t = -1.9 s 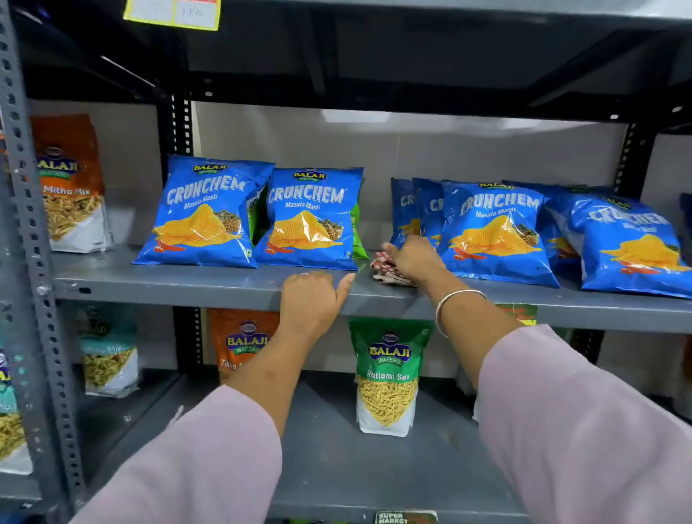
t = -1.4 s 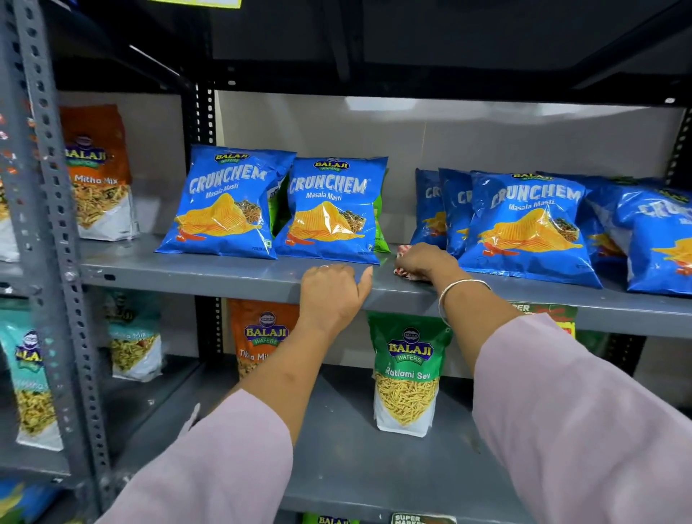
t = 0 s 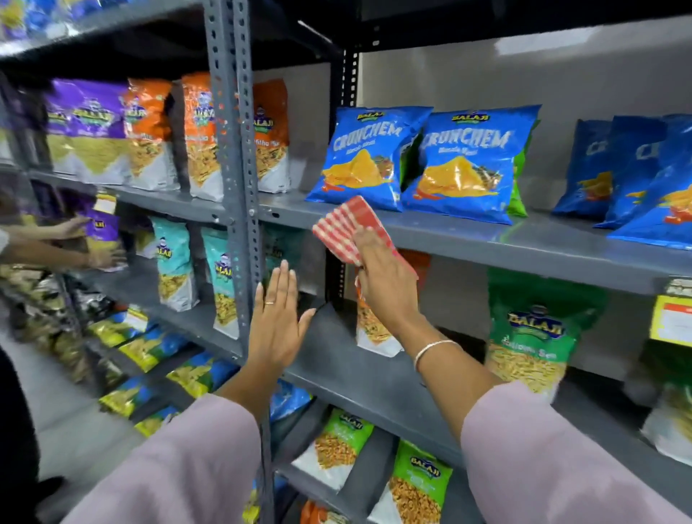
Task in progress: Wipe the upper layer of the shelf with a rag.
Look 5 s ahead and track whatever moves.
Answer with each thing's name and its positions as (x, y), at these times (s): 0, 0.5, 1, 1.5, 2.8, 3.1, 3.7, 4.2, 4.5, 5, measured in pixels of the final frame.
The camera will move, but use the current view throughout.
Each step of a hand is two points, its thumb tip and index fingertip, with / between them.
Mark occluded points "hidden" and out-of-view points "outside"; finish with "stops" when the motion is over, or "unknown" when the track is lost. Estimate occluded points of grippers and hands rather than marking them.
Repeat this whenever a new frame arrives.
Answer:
red and white checkered rag: (348, 232) (321, 285) (323, 349) (330, 336) (333, 311) (310, 320) (303, 366) (299, 368) (313, 339) (311, 333)
left hand: (310, 306)/(288, 277) (273, 277)/(261, 243) (268, 277)/(253, 250) (271, 276)/(255, 248) (266, 276)/(257, 252) (266, 275)/(257, 250) (271, 279)/(255, 249) stops
right hand: (370, 285)/(357, 245) (330, 305)/(333, 279) (310, 353)/(332, 341) (314, 334)/(334, 327) (325, 310)/(336, 295) (299, 321)/(304, 313) (299, 362)/(294, 363) (303, 373)/(290, 372) (313, 344)/(318, 342) (295, 335)/(299, 328)

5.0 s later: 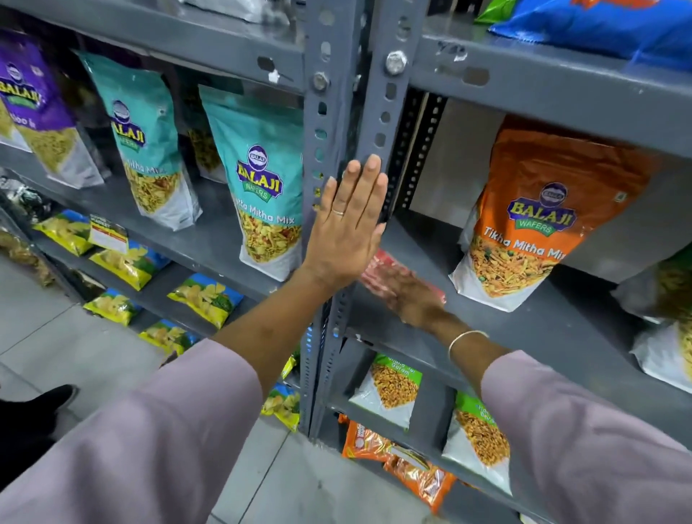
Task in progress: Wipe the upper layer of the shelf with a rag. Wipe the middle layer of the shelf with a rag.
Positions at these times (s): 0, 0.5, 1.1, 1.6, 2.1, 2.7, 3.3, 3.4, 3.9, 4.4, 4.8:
red and white checkered rag: (398, 278) (422, 234) (403, 238) (382, 325) (393, 301) (442, 324) (543, 360) (550, 357) (611, 327) (563, 292) (568, 341)
left hand: (381, 213)/(383, 165) (374, 213)/(379, 172) (379, 214)/(386, 167) (381, 213)/(380, 169) (376, 215)/(376, 167) (428, 279)/(434, 221) (486, 353)/(459, 317) (509, 367)/(473, 330) (523, 381)/(496, 345) (492, 375)/(469, 344) (493, 378)/(470, 347)
right hand: (378, 284)/(372, 266) (401, 240)/(414, 224) (379, 243)/(383, 222) (390, 341)/(372, 318) (373, 313)/(372, 288) (419, 335)/(418, 304) (526, 368)/(527, 336) (557, 372)/(546, 341) (592, 325)/(628, 314) (542, 297)/(552, 256) (560, 348)/(552, 320)

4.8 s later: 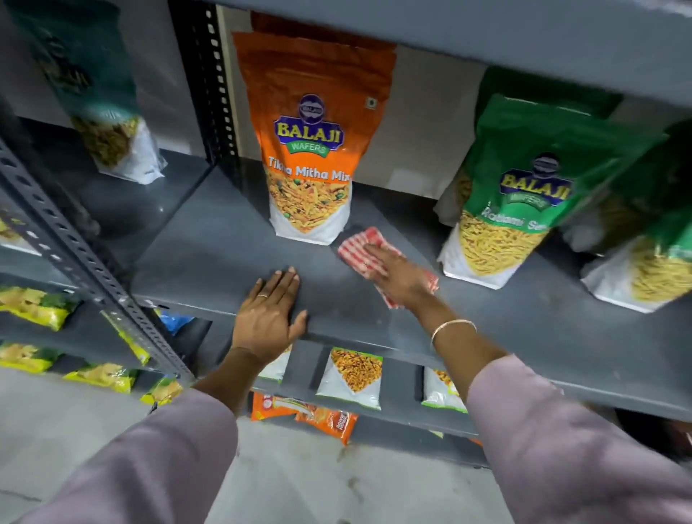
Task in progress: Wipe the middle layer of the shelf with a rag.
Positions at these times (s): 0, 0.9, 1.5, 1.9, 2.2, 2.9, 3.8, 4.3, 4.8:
red and white checkered rag: (378, 261) (406, 296) (380, 241) (391, 210) (375, 215) (470, 314) (511, 327) (566, 279) (535, 242)
left hand: (301, 312)/(288, 287) (301, 309)/(289, 286) (301, 312)/(290, 289) (301, 309)/(290, 284) (301, 309)/(290, 286) (299, 311)/(286, 292) (504, 330)/(455, 318) (516, 343)/(465, 313) (494, 347)/(461, 320)
right hand: (369, 269)/(366, 244) (401, 310)/(398, 272) (370, 252)/(374, 224) (381, 231)/(384, 202) (360, 214)/(357, 193) (454, 317)/(468, 289) (512, 342)/(500, 304) (561, 301)/(561, 264) (509, 245)/(516, 217)

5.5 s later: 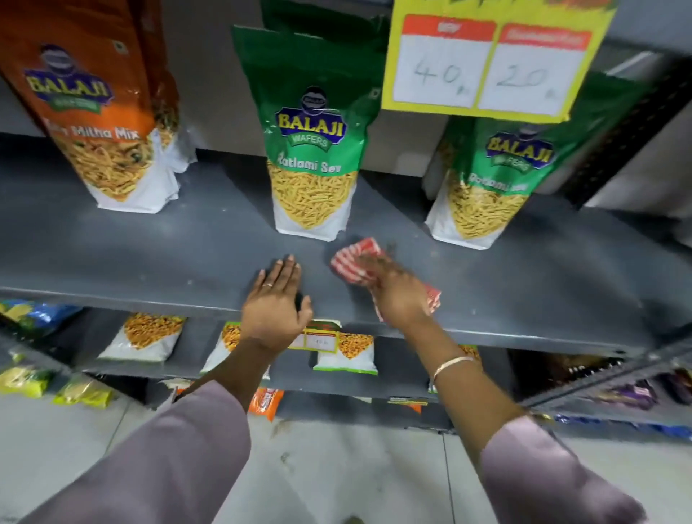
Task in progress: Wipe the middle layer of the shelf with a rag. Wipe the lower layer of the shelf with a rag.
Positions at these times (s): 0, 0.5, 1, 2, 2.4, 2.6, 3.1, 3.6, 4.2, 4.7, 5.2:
red and white checkered rag: (370, 270) (402, 288) (385, 264) (384, 193) (384, 256) (455, 279) (492, 285) (547, 277) (544, 239) (525, 220) (577, 228)
left hand: (304, 298)/(291, 279) (304, 298)/(291, 283) (303, 298)/(293, 281) (304, 301)/(295, 279) (300, 301)/(292, 284) (303, 302)/(292, 287) (322, 291)/(291, 291) (504, 300)/(453, 299) (498, 296)/(453, 283) (497, 301)/(453, 295) (499, 300)/(454, 296)
right hand: (370, 278)/(356, 254) (404, 289)/(395, 275) (377, 276)/(367, 239) (365, 200)/(365, 171) (377, 264)/(375, 230) (440, 283)/(454, 250) (468, 307)/(481, 253) (532, 287)/(532, 250) (528, 243)/(519, 219) (495, 223)/(490, 195) (561, 228)/(572, 209)

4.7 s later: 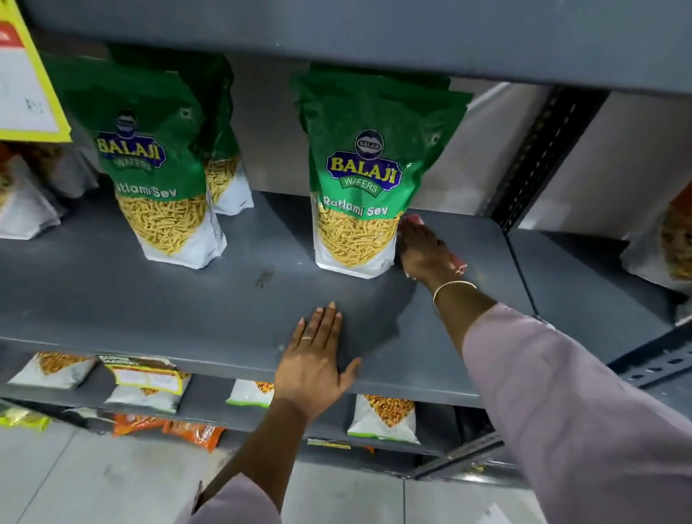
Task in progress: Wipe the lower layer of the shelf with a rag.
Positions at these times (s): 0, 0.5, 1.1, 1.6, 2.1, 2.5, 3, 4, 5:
red and white checkered rag: (429, 244) (494, 253) (502, 335) (483, 334) (500, 338) (442, 371) (488, 308) (430, 226) (370, 348)
left hand: (355, 339)/(331, 329) (356, 338)/(330, 330) (358, 344)/(327, 331) (354, 355)/(328, 333) (355, 351)/(330, 326) (352, 348)/(331, 322) (351, 349)/(330, 327) (344, 341)/(328, 327) (343, 342)/(329, 336)
right hand: (396, 248)/(393, 217) (476, 254)/(490, 232) (489, 343)/(513, 316) (488, 350)/(485, 311) (509, 324)/(498, 298) (443, 380)/(412, 349) (463, 320)/(483, 289) (411, 240)/(403, 203) (365, 365)/(356, 337)

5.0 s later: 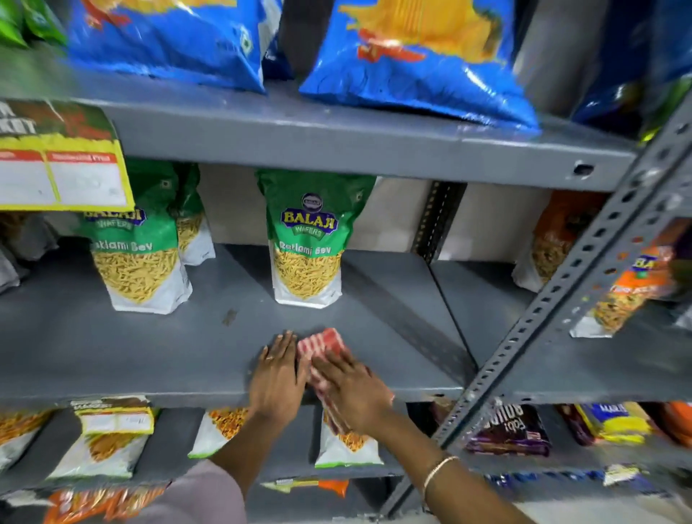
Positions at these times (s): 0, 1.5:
red and white checkered rag: (327, 362) outside
left hand: (304, 360)/(291, 359) outside
right hand: (323, 374)/(314, 356) outside

